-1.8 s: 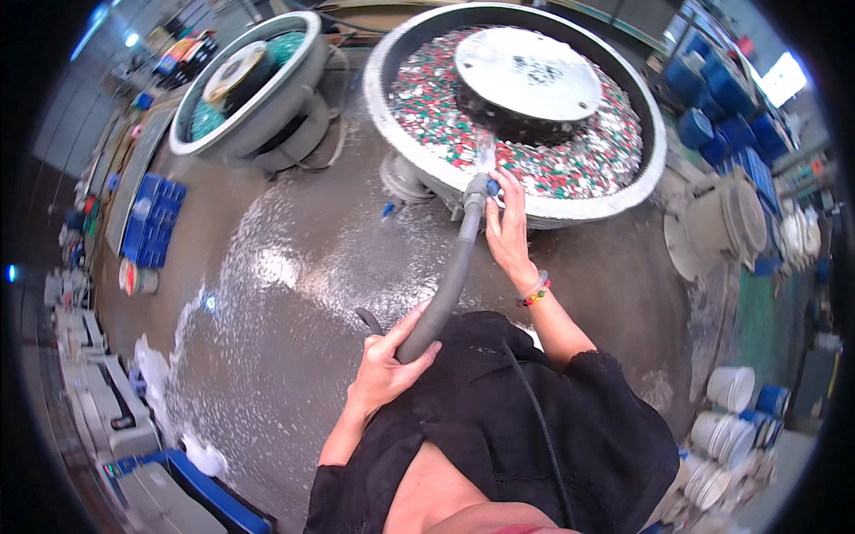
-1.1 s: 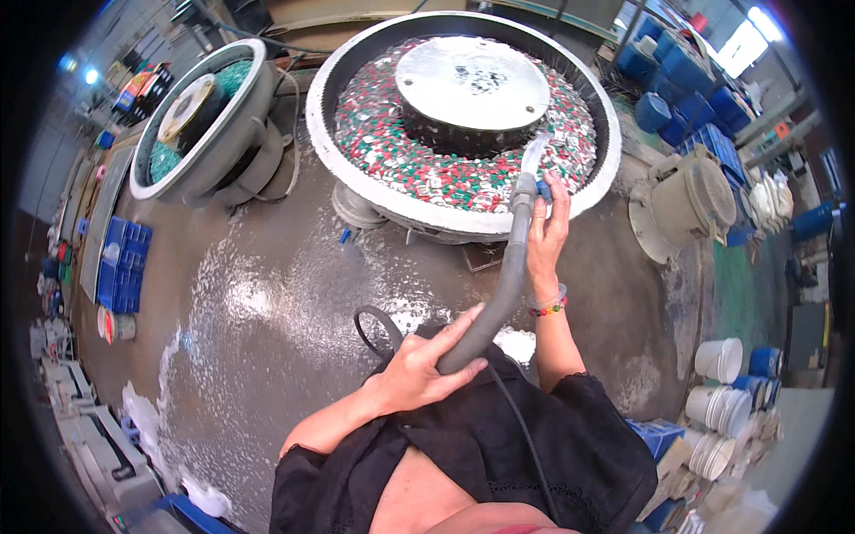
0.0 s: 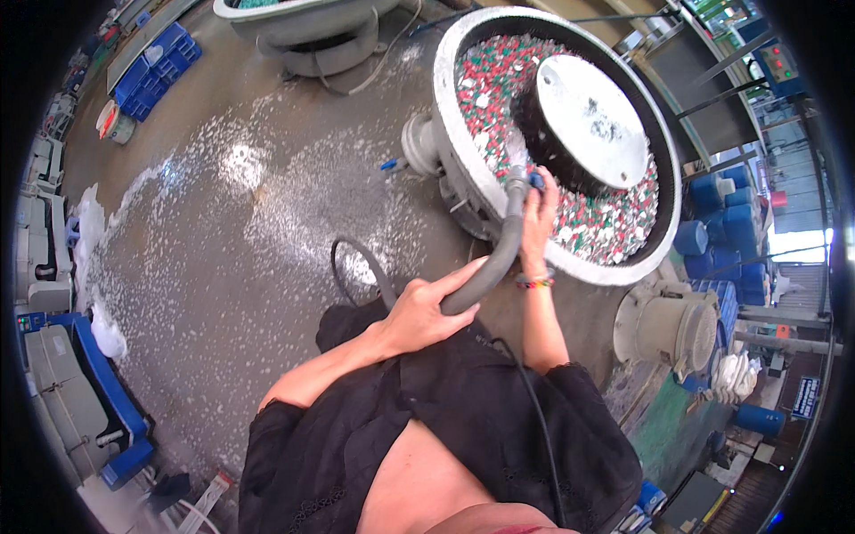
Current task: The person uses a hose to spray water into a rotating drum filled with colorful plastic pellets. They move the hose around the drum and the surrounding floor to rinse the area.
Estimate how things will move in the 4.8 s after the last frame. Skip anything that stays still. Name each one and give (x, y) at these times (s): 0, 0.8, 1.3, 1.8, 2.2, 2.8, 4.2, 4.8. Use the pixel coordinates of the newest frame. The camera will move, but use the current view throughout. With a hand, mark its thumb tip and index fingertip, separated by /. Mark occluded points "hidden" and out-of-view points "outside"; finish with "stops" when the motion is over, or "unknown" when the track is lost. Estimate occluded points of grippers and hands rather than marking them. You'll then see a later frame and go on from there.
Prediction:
grey water hose with blue valve: (504, 256) (522, 242) (464, 201) (408, 182) (438, 164) (484, 210) (511, 187) (498, 232)
left hand: (474, 310)/(482, 260) (501, 287)/(508, 242) (440, 256)/(443, 213) (380, 228)/(390, 190) (414, 219)/(422, 179) (372, 171)/(374, 179) (357, 280)/(362, 277) (319, 346)/(318, 341)
right hand: (536, 192)/(542, 173) (549, 204)/(572, 180) (491, 209)/(501, 191) (434, 186)/(446, 180) (425, 184)/(409, 188) (520, 164)/(501, 177) (516, 195)/(501, 206) (521, 190)/(518, 190)

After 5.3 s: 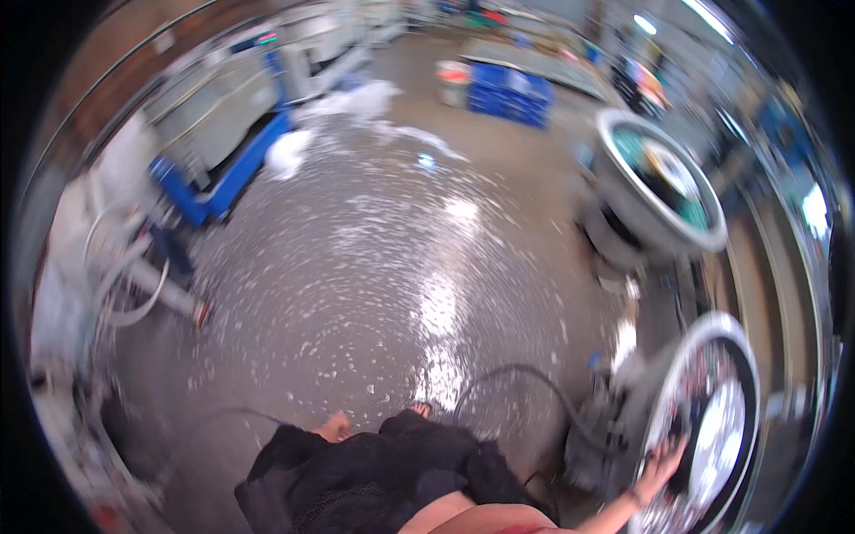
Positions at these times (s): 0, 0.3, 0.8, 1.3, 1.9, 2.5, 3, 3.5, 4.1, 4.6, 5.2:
grey water hose with blue valve: (594, 441) (655, 463) (660, 458) (648, 461) (661, 458) (674, 439) (672, 414) (667, 418) (673, 422) (669, 413) (661, 423)
left hand: (348, 422)/(346, 425) (442, 391)/(445, 389) (437, 409)/(435, 408) (387, 374)/(381, 377) (585, 447)/(609, 432) (646, 455)/(646, 451) (654, 437)/(657, 437) (647, 443)/(651, 444) (645, 447)/(647, 446) (639, 438)/(641, 438) (638, 439)/(640, 440)
right hand: (685, 441)/(680, 435) (684, 449)/(671, 451) (681, 453)/(666, 455) (672, 452)/(657, 451) (674, 453)/(662, 451) (686, 447)/(678, 437) (655, 481)/(643, 477) (652, 478)/(639, 475) (631, 481)/(621, 480) outside (532, 528)/(530, 525)

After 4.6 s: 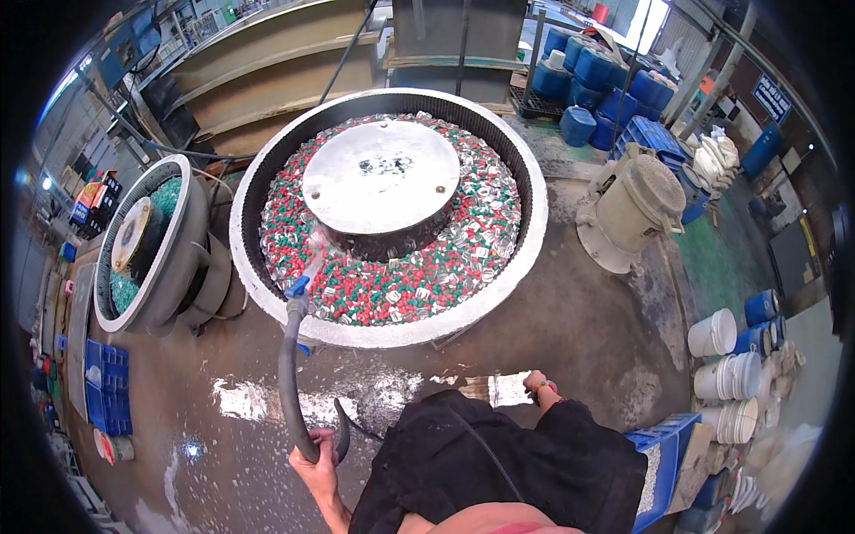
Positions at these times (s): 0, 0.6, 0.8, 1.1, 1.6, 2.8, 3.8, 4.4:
grey water hose with blue valve: (287, 387) (298, 416) (298, 425) (300, 423) (302, 424) (309, 428) (310, 424) (322, 440)
left hand: (327, 437)/(326, 435) (325, 453)/(326, 449) (327, 455)/(330, 451) (328, 455)/(331, 450) (332, 457)/(334, 453) (338, 469)/(339, 463) (341, 469)/(341, 463) (350, 473)/(352, 469)
right hand: (522, 381)/(524, 385) (505, 400)/(502, 401) (519, 415)/(519, 417) (515, 408)/(514, 410) stops

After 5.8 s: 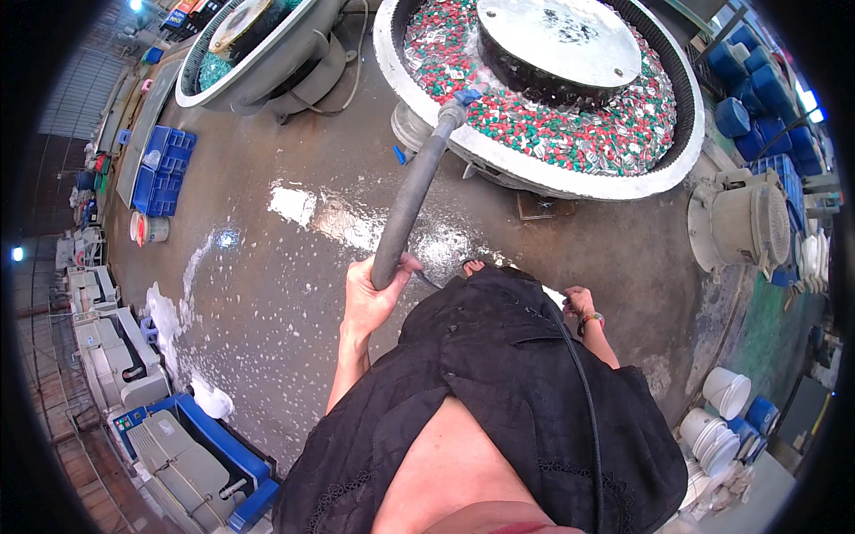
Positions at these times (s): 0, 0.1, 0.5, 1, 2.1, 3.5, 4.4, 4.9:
grey water hose with blue valve: (403, 214) (402, 216) (405, 221) (403, 222) (409, 219) (424, 212) (392, 217) (386, 218)
right hand: (567, 293)/(563, 292) (567, 294)/(563, 294) (567, 299)/(564, 300) (563, 295)/(559, 295) (567, 295)/(563, 297) (572, 293)/(568, 293) (729, 421)/(661, 451) (712, 422)/(655, 446)

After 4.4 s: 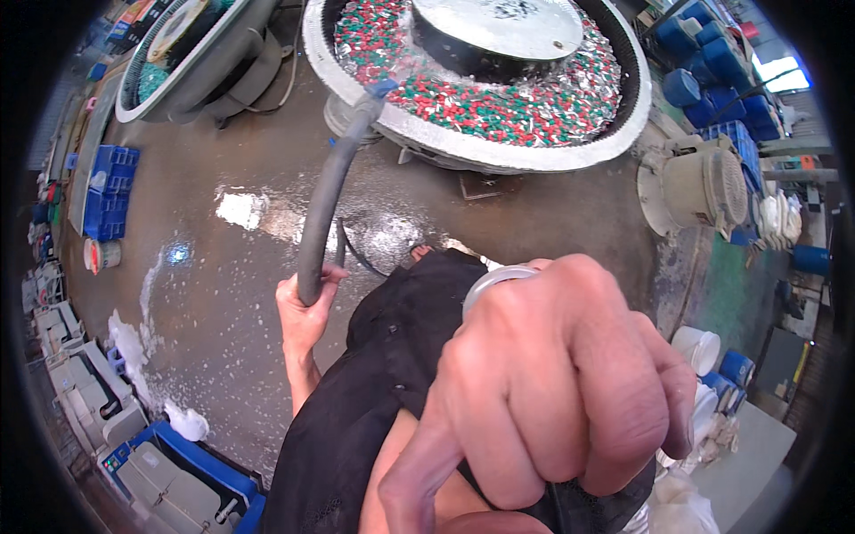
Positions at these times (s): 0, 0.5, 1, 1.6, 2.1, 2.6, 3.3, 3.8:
grey water hose with blue valve: (321, 214) (315, 216) (321, 217) (325, 217) (340, 210) (431, 221) (338, 187) (316, 196)
left hand: (334, 281)/(338, 274) (331, 277)/(337, 272) (338, 279)/(344, 272) (337, 280)/(343, 270) (348, 268)/(355, 261) (390, 284)/(402, 281) (343, 243)/(349, 234) (329, 254)/(336, 244)
right hand: (697, 433)/(615, 467) (678, 427)/(609, 460) (689, 431)/(608, 455) (520, 243)/(482, 264) (490, 231)/(486, 241) (532, 314)/(529, 314) (526, 278)/(523, 280) (523, 278)/(520, 279)

